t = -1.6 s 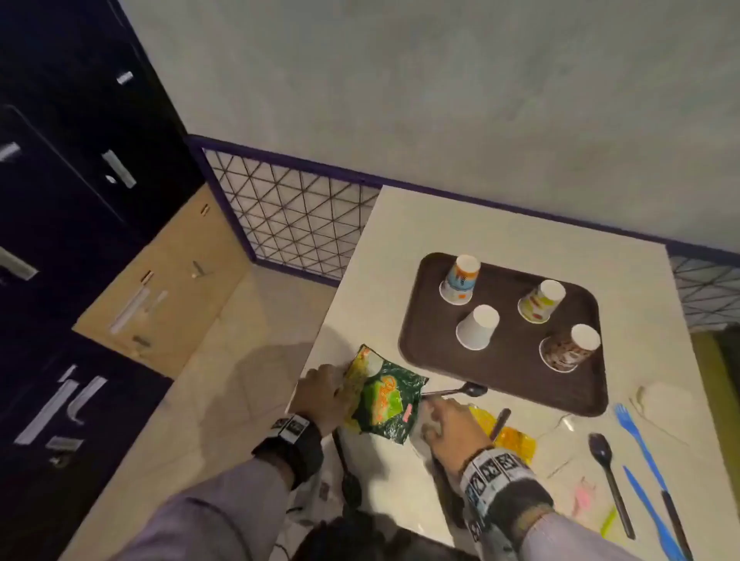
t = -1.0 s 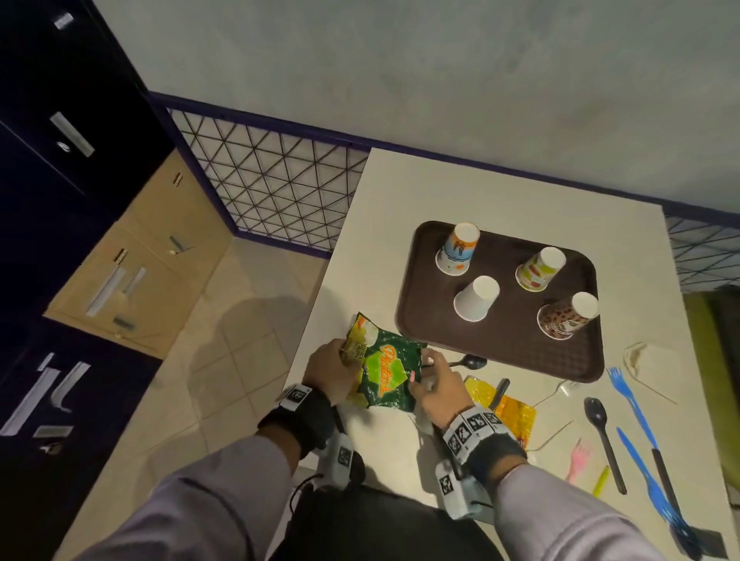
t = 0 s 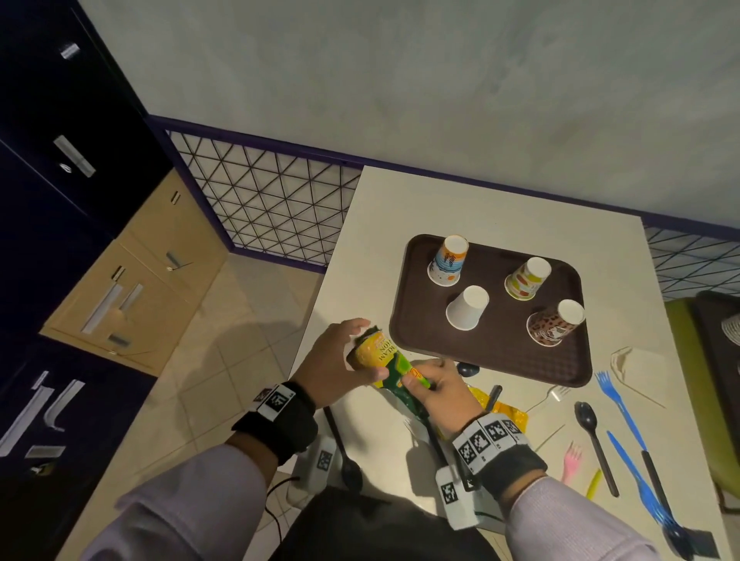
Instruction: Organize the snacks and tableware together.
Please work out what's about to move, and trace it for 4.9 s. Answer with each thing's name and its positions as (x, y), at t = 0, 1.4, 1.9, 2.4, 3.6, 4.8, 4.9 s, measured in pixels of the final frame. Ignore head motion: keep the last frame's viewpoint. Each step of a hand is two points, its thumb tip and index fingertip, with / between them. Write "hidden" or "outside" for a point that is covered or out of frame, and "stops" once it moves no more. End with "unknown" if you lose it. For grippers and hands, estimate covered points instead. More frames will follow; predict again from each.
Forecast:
green snack packet: (391, 365) (423, 391) (430, 381) (399, 391) (366, 380) (368, 372) (368, 374)
black plastic spoon: (342, 453) (345, 461) (360, 422) (378, 347) (374, 347) (383, 337) (383, 338)
black plastic spoon: (465, 369) (465, 369) (465, 369) (465, 369) (417, 383) (396, 339) (395, 340)
left hand: (382, 371)/(370, 326) (327, 429)/(345, 422) (339, 417)/(340, 414) (368, 351)/(379, 375) (363, 372)/(369, 369) (380, 357)/(389, 359) (378, 350)/(390, 358)
right hand: (402, 379)/(395, 379) (427, 397)/(427, 382) (434, 384)/(438, 371) (406, 388)/(407, 367) (437, 381)/(424, 372) (387, 382)/(381, 362) (383, 389)/(382, 363)

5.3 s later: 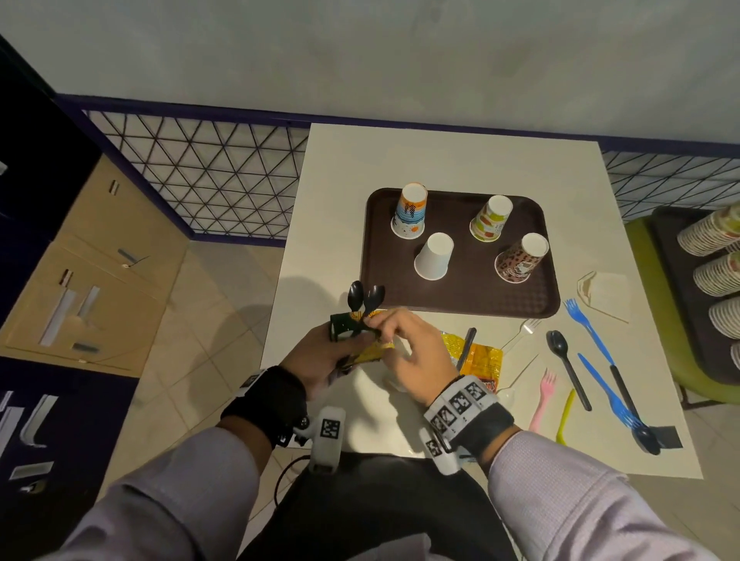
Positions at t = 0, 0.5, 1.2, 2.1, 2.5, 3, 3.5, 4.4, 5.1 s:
green snack packet: (354, 339) (365, 359) (363, 370) (366, 367) (364, 368) (380, 377) (381, 379) (419, 363) (429, 380)
black plastic spoon: (355, 301) (368, 316) (370, 326) (378, 300) (347, 297) (353, 298) (358, 296) (381, 294) (385, 330)
black plastic spoon: (371, 304) (374, 310) (376, 321) (384, 311) (381, 320) (386, 323) (387, 317) (413, 300) (416, 327)
black plastic spoon: (418, 398) (418, 398) (413, 381) (386, 363) (382, 355) (381, 351) (387, 340) (429, 328) (430, 350)
black plastic utensil: (466, 348) (466, 348) (466, 348) (466, 348) (466, 348) (466, 348) (466, 348) hidden (468, 379)
white plastic fork: (406, 378) (406, 378) (406, 378) (370, 312) (354, 321) (360, 334) (365, 340) (399, 361) (455, 412)
left hand: (369, 332)/(374, 328) (371, 344)/(371, 344) (373, 357)/(364, 344) (378, 324)/(375, 342) (371, 323)/(366, 354) (380, 325)/(379, 345) (384, 324)/(377, 352) (421, 336)/(391, 359) (418, 361)/(417, 355)
right hand: (387, 349)/(384, 342) (436, 360)/(438, 369) (412, 389)/(416, 387) (378, 343)/(386, 347) (377, 340)/(387, 315) (390, 344)/(382, 339) (384, 349)/(378, 339) (452, 352)/(423, 329) (466, 356)/(456, 347)

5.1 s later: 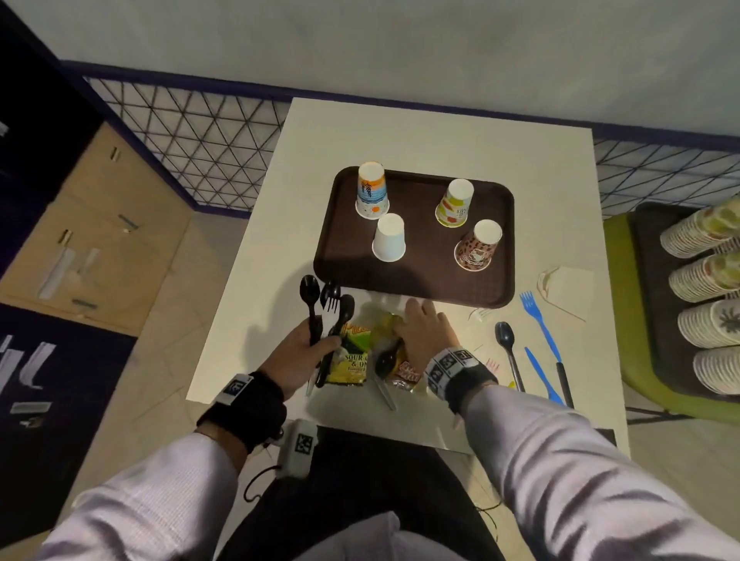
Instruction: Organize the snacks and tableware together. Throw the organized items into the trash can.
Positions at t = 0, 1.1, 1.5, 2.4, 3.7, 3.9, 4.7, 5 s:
green snack packet: (349, 355) (324, 348) (313, 334) (395, 343) hidden hidden hidden hidden
yellow snack packet: (399, 359) (399, 359) (399, 359) (399, 359) (399, 359) (399, 359) (390, 326) (425, 321)
black plastic spoon: (311, 303) (282, 296) (273, 280) (382, 281) (503, 308) (528, 311) (529, 331) (505, 310)
black plastic spoon: (330, 301) (300, 294) (292, 279) hidden hidden hidden hidden hidden
black plastic spoon: (340, 324) (311, 318) (302, 303) (412, 303) hidden hidden hidden hidden
black plastic utensil: (388, 359) (348, 351) (366, 310) hidden hidden hidden hidden hidden
white plastic fork: (383, 391) (374, 331) (371, 309) (390, 299) (513, 327) (535, 328) (542, 352) (520, 326)
left hand: (340, 336)/(341, 331) (311, 328)/(313, 321) (301, 313)/(302, 310) (390, 317)/(390, 323) (481, 357)/(485, 352) (436, 317)/(438, 306) (385, 333)/(380, 326) (416, 325)/(422, 323)
right hand: (401, 338)/(395, 328) (375, 362)/(384, 346) (375, 328)/(385, 332) (375, 309)/(374, 317) (472, 320)/(471, 330) (498, 332)/(501, 345) (511, 358)/(509, 368) (486, 332)/(483, 339)

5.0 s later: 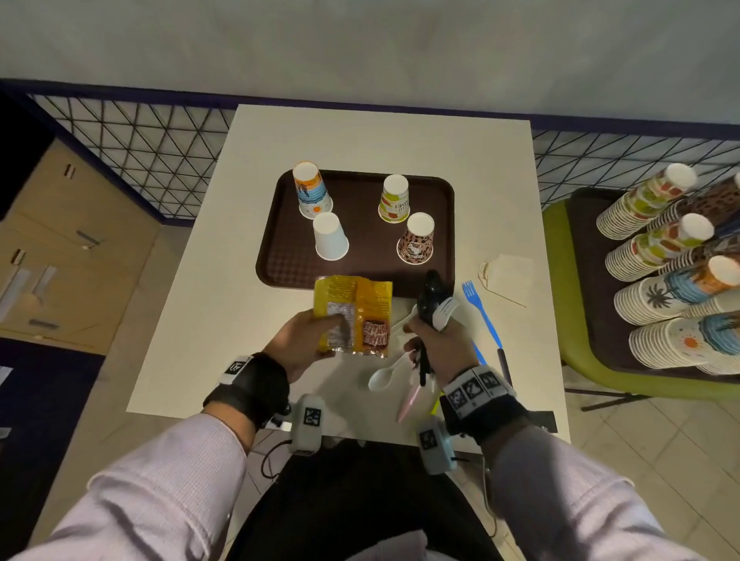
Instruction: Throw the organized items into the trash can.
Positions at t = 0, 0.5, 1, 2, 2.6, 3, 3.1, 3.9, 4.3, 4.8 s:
yellow snack packet: (354, 315) (394, 318) (427, 339) (419, 318) (554, 364) (595, 385) (595, 389) (599, 358) (602, 334) (605, 341)
black plastic spoon: (430, 298) (425, 300) (463, 310) (448, 284) (596, 332) hidden hidden hidden hidden hidden
white plastic fork: (444, 313) (437, 319) (468, 336) (462, 323) (616, 370) (656, 389) (654, 392) (658, 346) (651, 340) (658, 333)
white paper napkin: (508, 279) (508, 279) (508, 279) (508, 279) (508, 279) (508, 279) (508, 279) (561, 316) (542, 319) (579, 324)
left hand: (343, 319)/(349, 317) (402, 330)/(400, 346) (425, 341)/(423, 321) (406, 321)/(417, 311) (500, 274)/(490, 251) (505, 282)/(491, 254) (498, 282)/(491, 255) (569, 325)/(551, 337) (554, 326)/(538, 349) (544, 319)/(537, 332)
right hand: (413, 321)/(411, 329) (407, 318)/(407, 312) (427, 327)/(421, 331) (407, 309)/(416, 311) (553, 360)/(558, 351) (598, 379)/(597, 369) (598, 380)/(592, 375) (597, 337)/(588, 341) (606, 315)/(565, 334) (590, 330)/(589, 317)

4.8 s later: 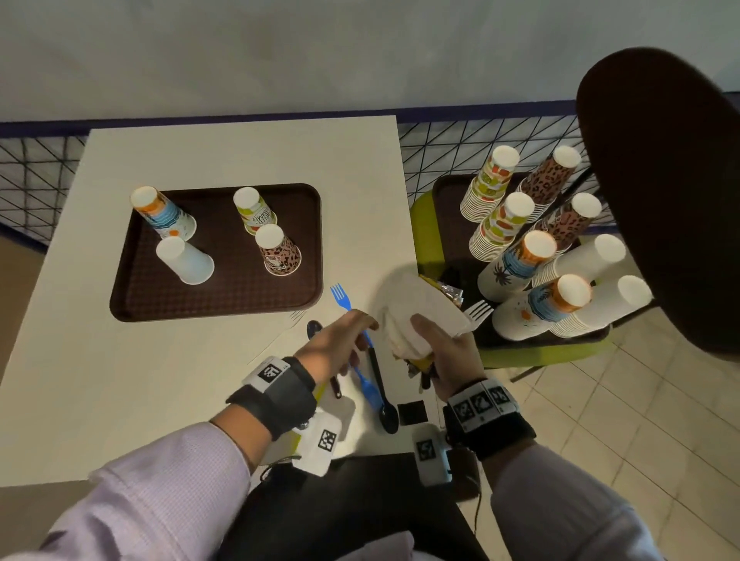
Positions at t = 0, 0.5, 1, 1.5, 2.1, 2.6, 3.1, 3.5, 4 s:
yellow snack packet: (430, 330) (468, 339) (464, 335) (417, 345) hidden hidden hidden hidden hidden
white plastic fork: (475, 315) (505, 342) (500, 338) (453, 342) (434, 361) (430, 359) (432, 357) (428, 360) (436, 362)
white paper napkin: (419, 315) (454, 339) (451, 336) (409, 345) (389, 361) (386, 363) (389, 361) (386, 363) (392, 365)
black plastic spoon: (383, 396) (386, 403) (358, 332) (273, 332) (282, 338) (287, 391) (268, 384) (279, 384) (292, 385)
white plastic spoon: (265, 391) (265, 391) (265, 391) (265, 391) (265, 391) (265, 391) (282, 373) (288, 371) (299, 370)
pink plastic fork: (288, 407) (288, 407) (288, 407) (288, 407) (288, 407) (288, 407) (288, 407) (288, 407) (285, 388)
left hand: (374, 318)/(376, 330) (372, 369)/(383, 368) (335, 352)/(335, 347) (263, 354)/(253, 338) (258, 349)/(253, 337) (253, 378)/(279, 373) (247, 383)/(251, 368) (269, 399)/(260, 391) (276, 397)/(275, 391)
right hand: (415, 321)/(421, 307) (445, 341)/(460, 333) (442, 337)/(453, 328) (398, 347)/(412, 335) (375, 363)/(389, 350) (372, 363)/(384, 355) (378, 362)/(388, 356) (375, 365)/(384, 362) (382, 366)/(388, 367)

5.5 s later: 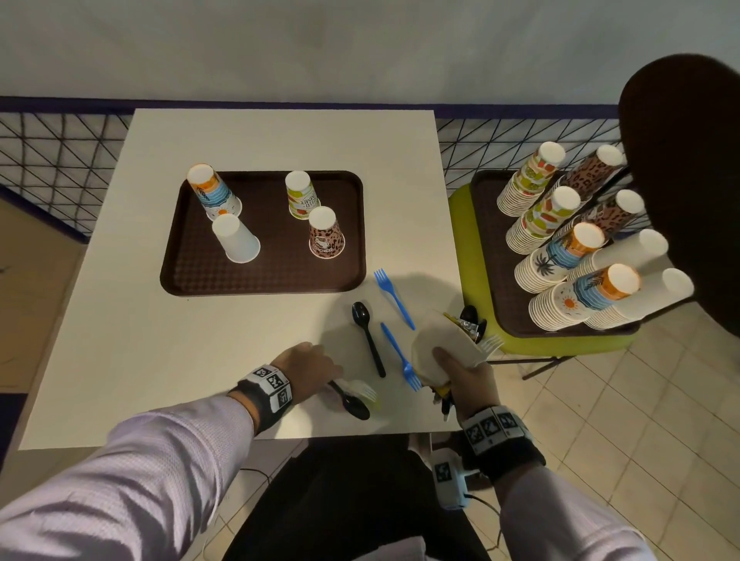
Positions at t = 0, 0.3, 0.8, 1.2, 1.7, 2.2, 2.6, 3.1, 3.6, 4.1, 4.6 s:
white plastic fork: (488, 346) (488, 342) (444, 306) (432, 299) (439, 302) (447, 301) (453, 299) (462, 304) (524, 317) (537, 333) (528, 326)
white paper napkin: (442, 349) (442, 345) (408, 318) (401, 313) (404, 317) (403, 312) (403, 308) (403, 303) (464, 309) (471, 325) (465, 322)
black plastic spoon: (349, 401) (350, 350) (372, 284) (396, 288) (402, 292) (419, 284) (425, 275) (433, 286) hidden hidden hidden
pink plastic fork: hidden (356, 360) (387, 295) (395, 308) (410, 303) (426, 298) (432, 293) (430, 314) (494, 325) (500, 342) (493, 337)
yellow plastic fork: (365, 401) (350, 332) (360, 288) (365, 285) (382, 279) (398, 286) (407, 274) (418, 283) (482, 288) (489, 303) (484, 299)
black plastic spoon: (368, 337) (368, 337) (368, 337) (368, 337) (368, 337) (368, 337) (368, 337) (368, 337) (368, 337) (366, 317) (419, 352)
left hand: (323, 376)/(334, 371) (331, 366)/(327, 367) (374, 316)/(365, 303) (383, 315)/(367, 299) (389, 323)/(383, 288) (404, 325)/(400, 331) (399, 320)/(392, 310) (377, 314)/(376, 309) (374, 322)/(355, 336) (360, 332)/(353, 331) (392, 357)/(400, 344)
right hand: (437, 349)/(446, 345) (438, 346)/(445, 343) (395, 321)/(391, 315) (379, 307)/(378, 314) (391, 310)/(389, 312) (395, 304)/(388, 312) (400, 297)/(394, 301) (411, 313)/(413, 319) (472, 318)/(478, 317) (478, 336)/(491, 327) (472, 329)/(490, 321)

